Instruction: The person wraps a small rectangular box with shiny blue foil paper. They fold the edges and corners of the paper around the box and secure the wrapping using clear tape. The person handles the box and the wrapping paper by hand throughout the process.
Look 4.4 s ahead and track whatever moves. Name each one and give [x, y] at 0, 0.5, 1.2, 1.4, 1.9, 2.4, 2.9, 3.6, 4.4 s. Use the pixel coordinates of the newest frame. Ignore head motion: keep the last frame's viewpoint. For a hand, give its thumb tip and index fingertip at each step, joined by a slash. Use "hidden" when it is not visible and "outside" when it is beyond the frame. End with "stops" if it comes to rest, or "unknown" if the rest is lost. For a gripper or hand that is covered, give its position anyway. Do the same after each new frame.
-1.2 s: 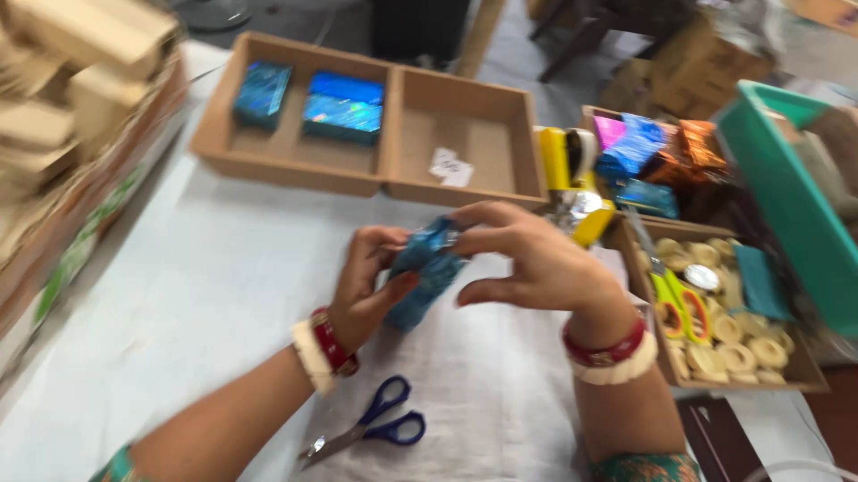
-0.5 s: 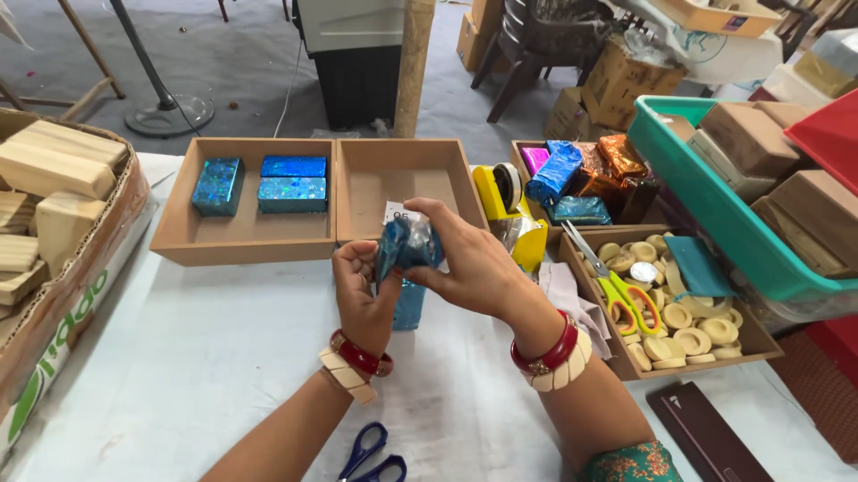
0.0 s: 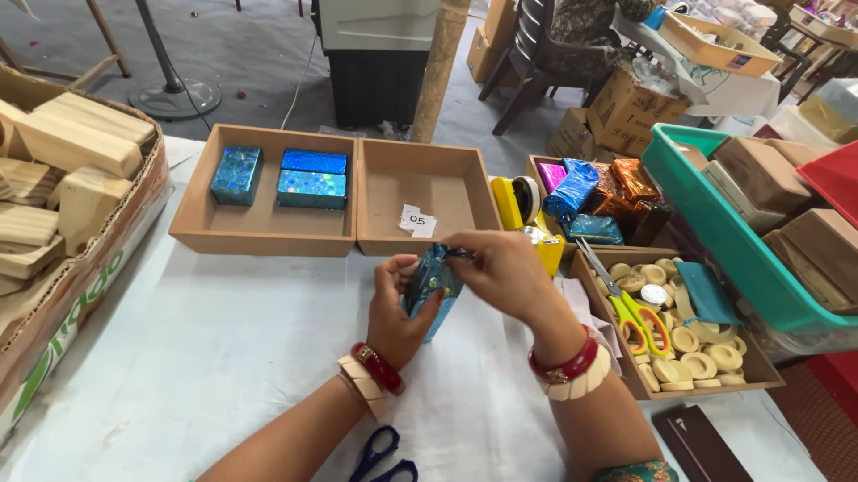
small box in shiny blue foil: [432, 291] [418, 285] [427, 295] [431, 301] [421, 314] [426, 323] [427, 311] [418, 299] [413, 289]
left hand: [439, 294]/[413, 260] [414, 263]/[406, 247] [429, 267]/[431, 264] [435, 277]/[437, 271] [438, 282]/[444, 269] [439, 283]/[449, 286] [434, 272]/[440, 279] [445, 311]/[429, 257] [435, 298]/[404, 242]
right hand: [455, 265]/[441, 239] [454, 276]/[464, 193] [454, 293]/[429, 275] [451, 315]/[427, 284] [452, 330]/[437, 305] [452, 333]/[434, 305] [476, 310]/[473, 288] [461, 284]/[458, 282] [436, 304]/[437, 267]

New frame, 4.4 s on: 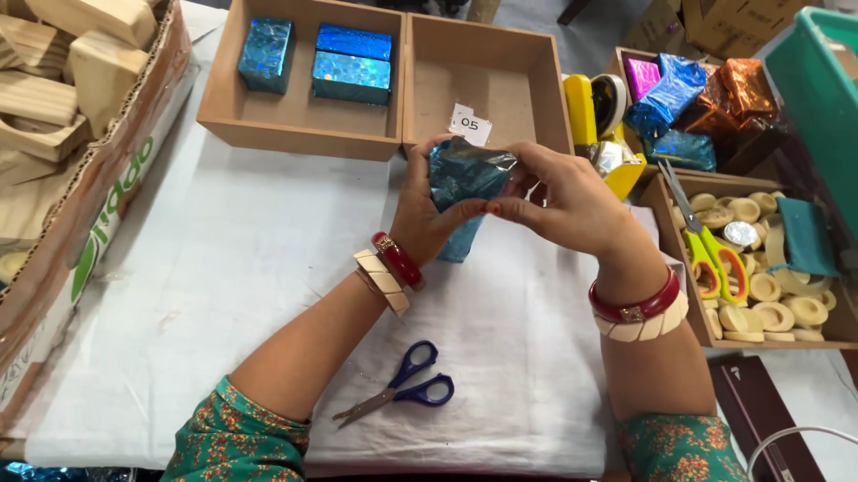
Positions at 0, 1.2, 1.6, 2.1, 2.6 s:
right hand: [490, 214]/[494, 171] [503, 184]/[503, 141] [513, 185]/[510, 113] [494, 215]/[491, 117] [510, 203]/[492, 148]

